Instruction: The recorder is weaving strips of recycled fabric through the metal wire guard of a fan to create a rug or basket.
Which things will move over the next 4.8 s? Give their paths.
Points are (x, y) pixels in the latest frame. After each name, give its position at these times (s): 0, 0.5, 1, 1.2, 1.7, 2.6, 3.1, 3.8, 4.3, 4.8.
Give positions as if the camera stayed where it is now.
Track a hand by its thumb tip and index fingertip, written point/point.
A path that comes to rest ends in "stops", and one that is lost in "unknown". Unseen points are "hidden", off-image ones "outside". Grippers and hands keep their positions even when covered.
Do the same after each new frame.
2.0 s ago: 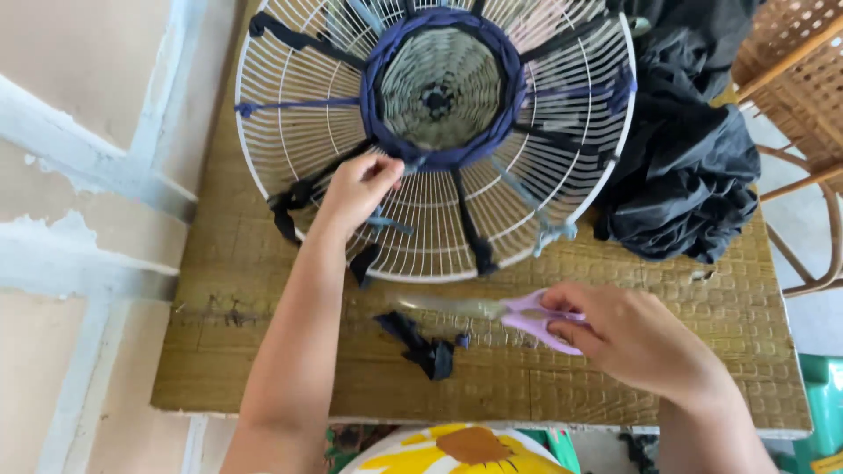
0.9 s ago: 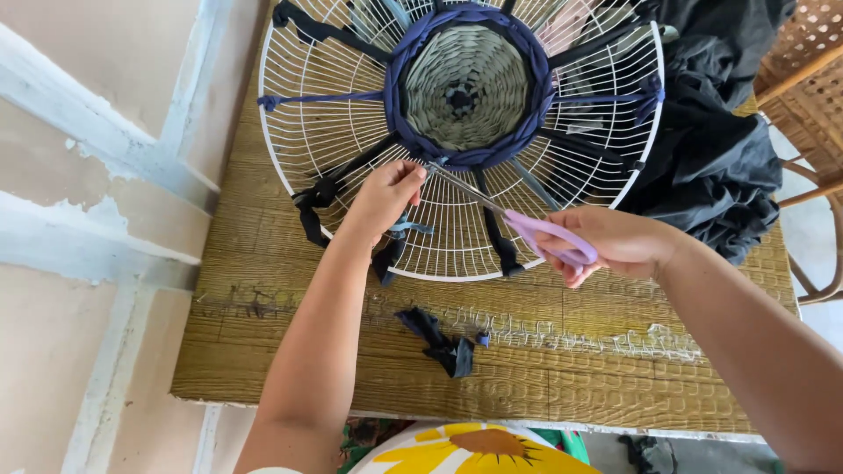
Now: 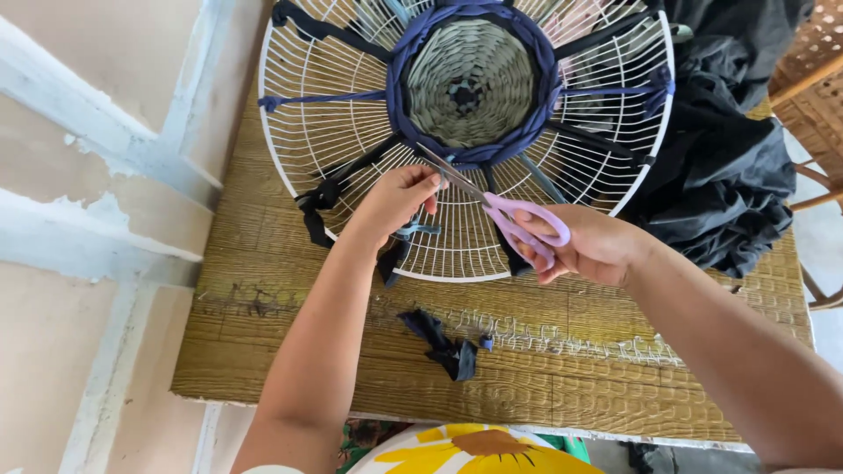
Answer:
lilac-handled scissors: (493, 203) (514, 219) (507, 213) (501, 207) (497, 214) (563, 234) (511, 265) (538, 257) (502, 304) (508, 301)
white wire fan guard with woven basket: (464, 95) (464, 95) (464, 95) (464, 95) (464, 95) (461, 105) (478, 106) (477, 116) (481, 109) (475, 105)
light blue fabric strip: (414, 226) (414, 223) (413, 222) (414, 223) (415, 224) (400, 226) (383, 189) (444, 324) stops
black fabric strip: (506, 242) (506, 242) (506, 242) (506, 242) (506, 242) (506, 242) (506, 242) (506, 242) (506, 242) (476, 257)
left hand: (440, 177)/(447, 188) (429, 170)/(428, 178) (432, 175)/(431, 172) (435, 177)/(436, 177) (436, 180)/(435, 184) (416, 207)/(376, 168) (391, 224)/(377, 195) (511, 275)/(487, 264) (409, 198)/(419, 205) (471, 253)/(472, 240)
right hand: (518, 213)/(514, 237) (540, 233)/(537, 261) (531, 218)/(527, 247) (524, 217)/(523, 244) (517, 233)/(525, 250) (547, 281)/(555, 268) (519, 309)/(522, 293) (537, 301)/(537, 280) (537, 330)/(539, 295) (540, 331)/(538, 290)

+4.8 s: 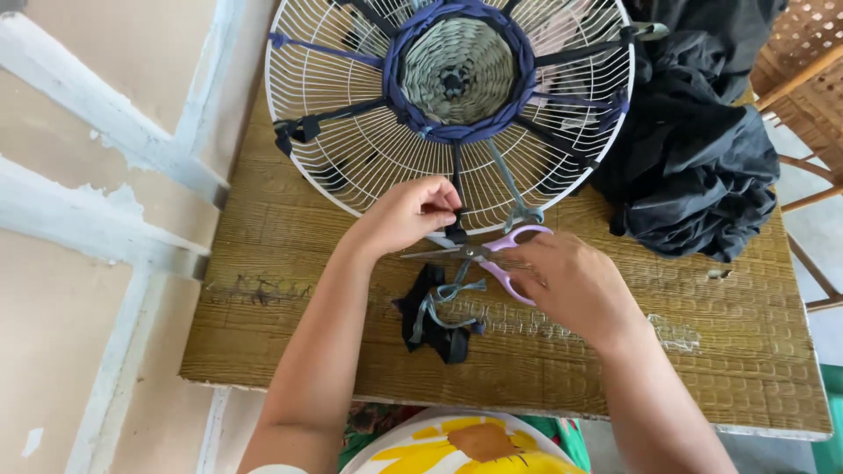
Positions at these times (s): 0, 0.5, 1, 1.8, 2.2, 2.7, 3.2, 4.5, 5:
lilac-handled scissors: (483, 254) (483, 212) stops
black fabric strip: (456, 217) (457, 198) (456, 184) (447, 189) (451, 194) (451, 198) (456, 199) (457, 196) (502, 183)
left hand: (454, 218)/(455, 207) (447, 225)/(440, 211) (454, 248)/(447, 221) (449, 232)/(429, 203) (450, 241)/(439, 221) (452, 236)/(443, 225) (452, 236)/(446, 226) (462, 235)/(456, 216) (453, 201)/(455, 206)
right hand: (515, 284)/(513, 247) (470, 236)/(469, 230) (464, 216)/(469, 207) (460, 231)/(456, 219) (463, 234)/(465, 223) (468, 226)/(468, 215) (470, 225)/(466, 219) (462, 215)/(461, 197) (515, 169)/(515, 163)

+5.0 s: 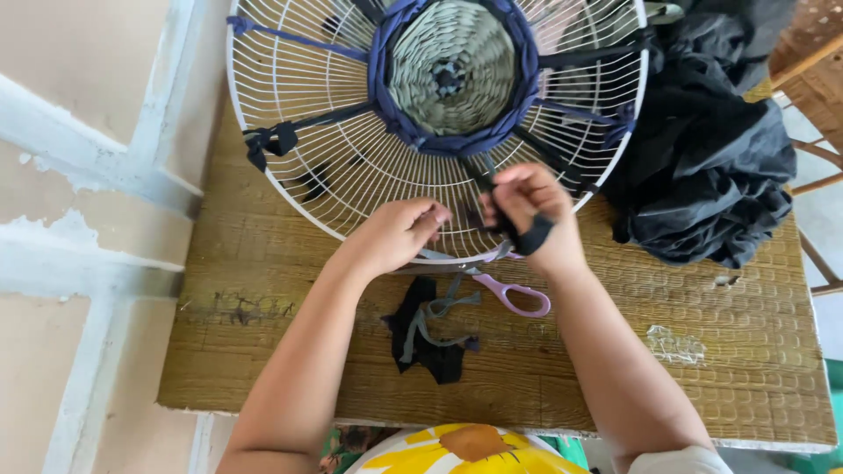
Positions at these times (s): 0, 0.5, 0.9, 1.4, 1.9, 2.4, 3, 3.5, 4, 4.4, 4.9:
white wire fan guard with woven basket: (444, 79) (442, 69) (442, 66) (439, 89) (441, 91) (441, 101) stops
black fabric strip: (504, 215) (461, 216) (450, 201) (443, 221) (467, 193) (458, 195) (455, 201) (486, 190) (463, 217) (446, 227) (449, 225)
left hand: (445, 217)/(447, 220) (429, 140)/(429, 144) (440, 145)/(440, 155) (435, 175)/(434, 184) (439, 195)/(447, 185) (436, 188)/(441, 183) (403, 178)/(399, 175) (489, 236)/(485, 232) (416, 178)/(424, 186) (441, 198)/(434, 198) (415, 184)/(414, 165)
right hand: (515, 181)/(515, 174) (458, 212)/(456, 185) (457, 184)/(459, 178) (449, 213)/(459, 217) (495, 154)/(494, 154) (458, 190)/(466, 190) (472, 188)/(469, 175) (505, 166)/(489, 171) (490, 170)/(473, 177) (432, 262)/(449, 259) (460, 230)/(452, 221)

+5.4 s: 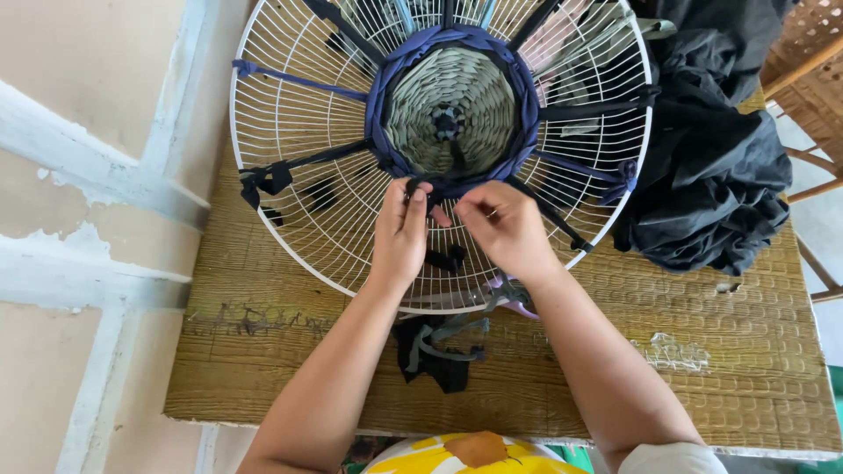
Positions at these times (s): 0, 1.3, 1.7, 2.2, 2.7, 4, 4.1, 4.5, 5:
black fabric strip: (443, 191) (448, 203) (450, 216) (537, 176) (459, 203) (449, 211) (440, 207) (450, 211) (461, 210)
left hand: (426, 196)/(434, 191) (455, 215)/(445, 207) (445, 204)/(426, 194) (432, 207)/(425, 205) (445, 207)/(438, 207) (454, 199)/(457, 236) (458, 205)/(459, 237) (470, 227)/(450, 246) (463, 218)/(457, 199)
right hand: (472, 202)/(468, 202) (571, 157)/(552, 180) (447, 232)/(458, 208) (584, 162)/(570, 167) (473, 211)/(478, 203) (470, 233)/(465, 223) (467, 237)/(460, 226) (466, 232)/(472, 224) (475, 222)/(479, 216)

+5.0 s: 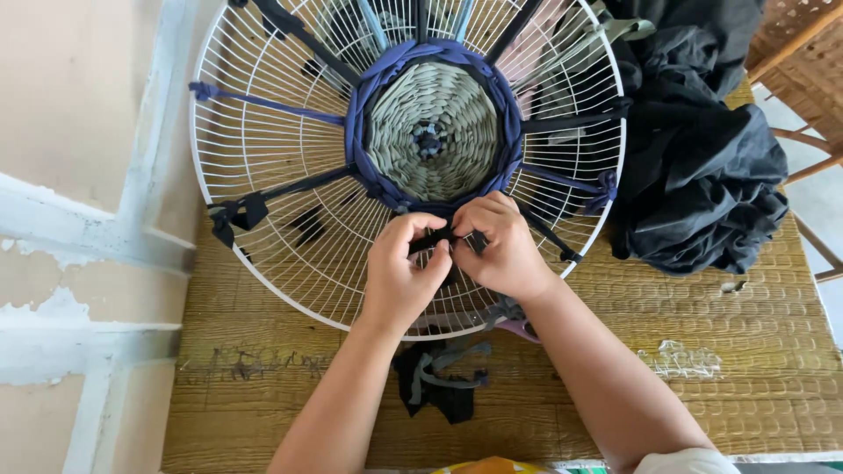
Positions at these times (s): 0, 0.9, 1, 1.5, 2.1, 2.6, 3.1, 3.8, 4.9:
black fabric strip: (443, 237) (442, 220) (442, 220) (488, 203) (429, 230) (444, 228) (445, 218) (439, 231) (444, 228)
left hand: (445, 245)/(437, 226) (444, 236)/(445, 219) (442, 237)/(445, 221) (424, 220)/(429, 217) (378, 210)/(384, 208) (432, 241)/(424, 233) (419, 231)/(419, 238) (427, 236)/(427, 243) (426, 240)/(425, 229)
right hand: (458, 246)/(462, 241) (452, 227)/(452, 222) (453, 231)/(454, 227) (536, 176)/(536, 180) (450, 228)/(455, 223) (452, 230)/(461, 222) (483, 197)/(492, 203) (458, 223)/(458, 230) (474, 209)/(475, 203)

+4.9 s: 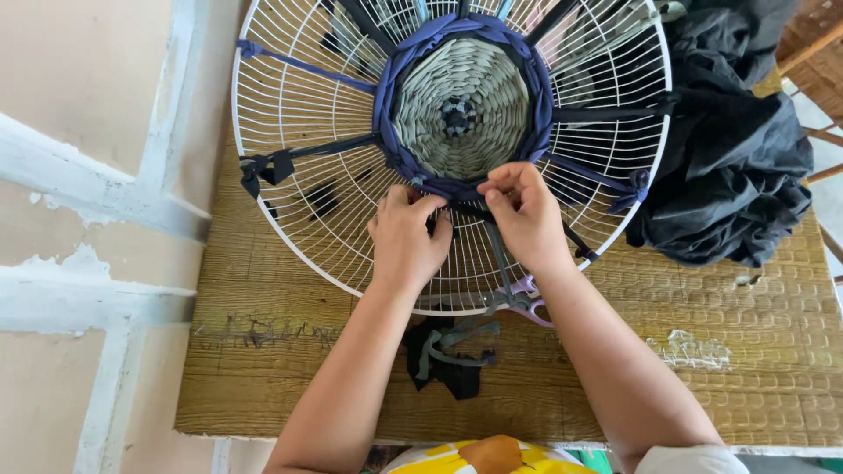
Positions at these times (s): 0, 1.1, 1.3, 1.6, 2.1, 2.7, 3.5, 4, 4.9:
lilac-handled scissors: (508, 298) (508, 298) (508, 298) (507, 297) (556, 328) (518, 253) (496, 236) (497, 240) (495, 244)
left hand: (442, 217)/(441, 206) (448, 199)/(444, 202) (449, 197)/(448, 201) (441, 194)/(442, 191) (438, 198)/(437, 184) (422, 180)/(425, 182) (432, 181)/(436, 182) (438, 187)/(439, 186) (436, 188)/(439, 181)
right hand: (493, 187)/(494, 182) (454, 229)/(455, 218) (471, 237)/(469, 223) (578, 321)/(544, 305) (609, 335)/(588, 315) (549, 270)/(539, 306) (523, 255)/(514, 287) (516, 260)/(518, 291) (517, 267)/(510, 291)

